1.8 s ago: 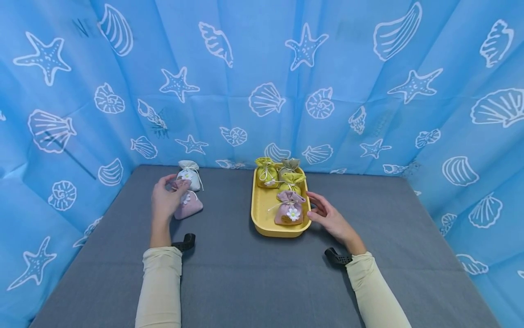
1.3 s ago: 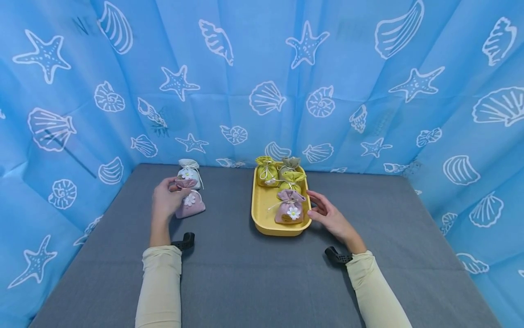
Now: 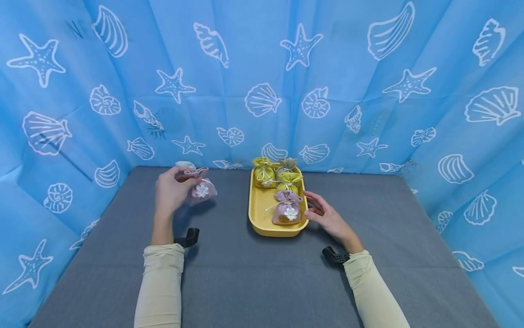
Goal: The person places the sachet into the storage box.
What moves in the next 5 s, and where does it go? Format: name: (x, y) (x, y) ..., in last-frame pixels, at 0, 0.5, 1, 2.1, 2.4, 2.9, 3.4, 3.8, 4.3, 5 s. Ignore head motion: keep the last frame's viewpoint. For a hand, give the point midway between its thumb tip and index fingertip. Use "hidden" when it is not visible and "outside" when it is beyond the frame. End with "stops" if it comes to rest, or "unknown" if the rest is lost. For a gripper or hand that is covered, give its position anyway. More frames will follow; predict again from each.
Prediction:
pink drawstring sachet: (201, 189) (222, 181) (244, 171) (266, 181) (267, 183) (267, 193) stops
left hand: (201, 175) (220, 166) (244, 157) (275, 170) (274, 172) (276, 180) (275, 183) (273, 173) (241, 157) (191, 155)

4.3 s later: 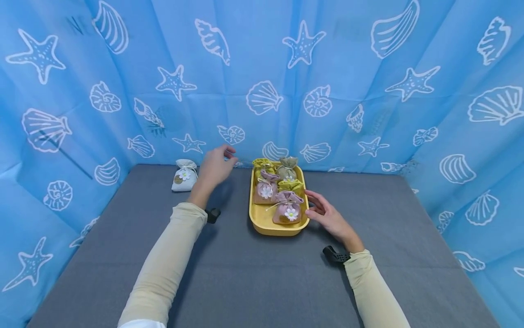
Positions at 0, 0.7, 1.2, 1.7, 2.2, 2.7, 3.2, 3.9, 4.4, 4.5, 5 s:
white drawstring sachet: (185, 178) (185, 178) (185, 178) (188, 179) (187, 183) (189, 181) (199, 172) (223, 169) (243, 175) (246, 176) (264, 187)
left hand: (242, 155) (192, 154) (184, 161) (183, 164) (190, 175) (189, 174) (199, 158) (220, 151) (244, 156) (249, 157) (271, 174)

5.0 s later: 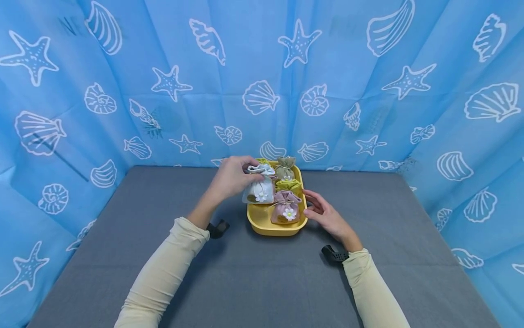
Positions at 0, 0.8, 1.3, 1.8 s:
white drawstring sachet: (260, 189) (268, 204) (268, 207) (267, 213)
left hand: (268, 174) (281, 191) (277, 197) (275, 206)

